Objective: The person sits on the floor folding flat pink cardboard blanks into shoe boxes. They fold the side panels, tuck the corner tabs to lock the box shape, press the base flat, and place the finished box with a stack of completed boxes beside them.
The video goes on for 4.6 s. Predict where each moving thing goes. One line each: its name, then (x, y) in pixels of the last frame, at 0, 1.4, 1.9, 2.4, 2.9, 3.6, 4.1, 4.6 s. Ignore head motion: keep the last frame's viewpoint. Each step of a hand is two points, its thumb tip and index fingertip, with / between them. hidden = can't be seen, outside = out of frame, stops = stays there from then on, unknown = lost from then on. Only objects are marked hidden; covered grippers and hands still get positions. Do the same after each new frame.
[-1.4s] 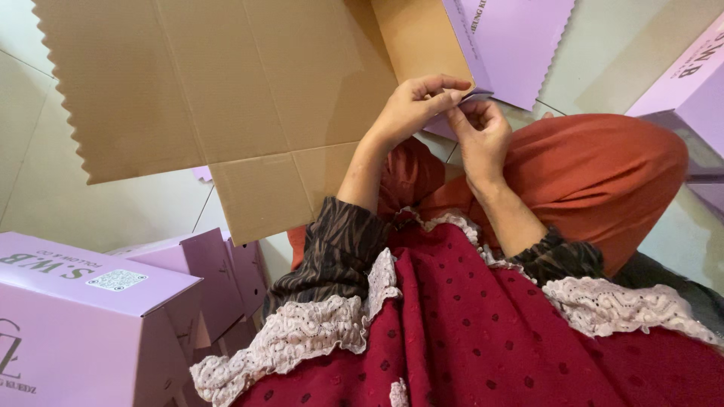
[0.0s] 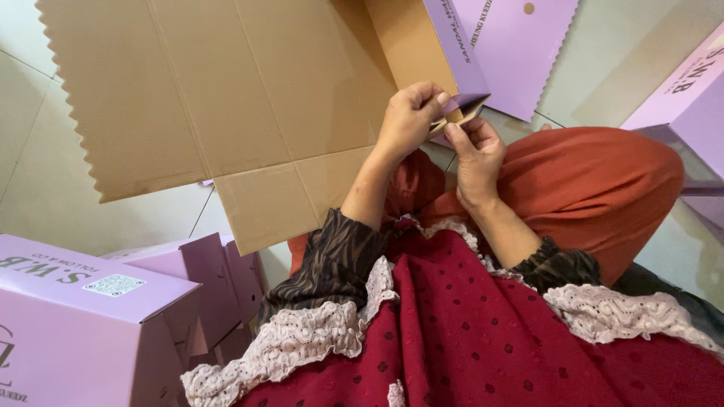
pink cardboard shoe box: (334, 85) (337, 86) (337, 90) (335, 90) (334, 83) (335, 79) (347, 80) (381, 31)
left hand: (446, 95)/(448, 103) (447, 98)/(446, 105) (445, 101)/(449, 106) (445, 99)/(447, 93) (445, 100)/(446, 98) (442, 123)/(442, 101) (448, 123)/(447, 109) (426, 116)/(429, 111)
right hand: (452, 127)/(454, 125) (457, 128)/(458, 126) (452, 131)/(453, 128) (464, 117)/(461, 119) (453, 110)/(451, 111) (440, 111)/(468, 118) (460, 121)/(454, 104) (446, 118)/(447, 107)

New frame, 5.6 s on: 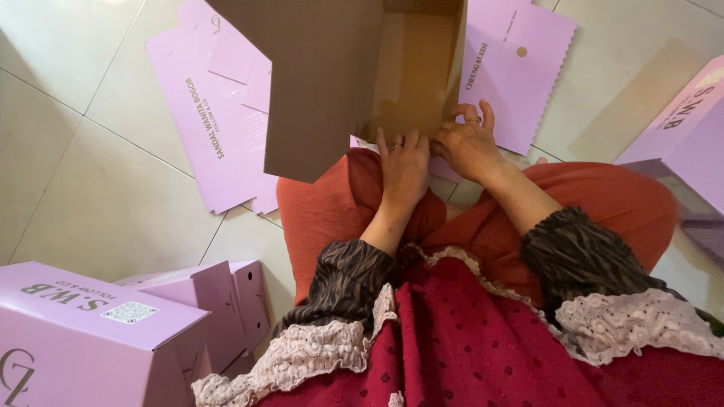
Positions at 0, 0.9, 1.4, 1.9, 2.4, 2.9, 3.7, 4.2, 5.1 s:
pink cardboard shoe box: (390, 74) (395, 60) (428, 63) (450, 78) (458, 90) (462, 94) (465, 96) (475, 95) (489, 104)
left hand: (417, 155)/(422, 149) (419, 144)/(424, 121) (390, 116)/(367, 91) (415, 126)/(403, 92) (428, 139)/(406, 125) (426, 138)/(420, 144) (420, 136)/(422, 141) stops
right hand: (435, 150)/(440, 145) (447, 130)/(446, 123) (479, 123)/(482, 115) (434, 130)/(440, 125) (424, 127)/(432, 132) (428, 123)/(429, 126) (432, 121)/(431, 124) stops

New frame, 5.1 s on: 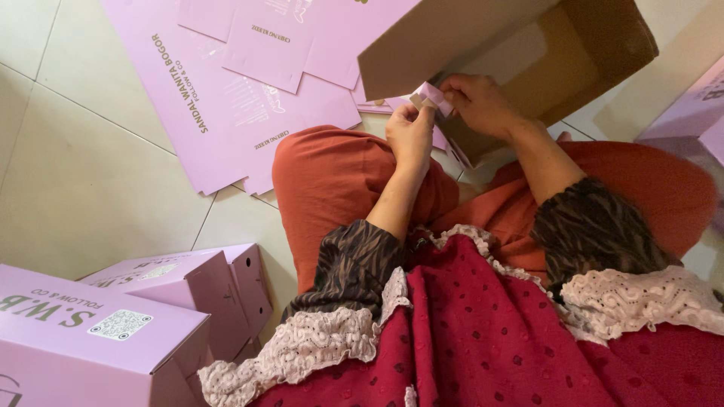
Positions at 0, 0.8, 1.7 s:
pink cardboard shoe box: (511, 68) (518, 71) (529, 81)

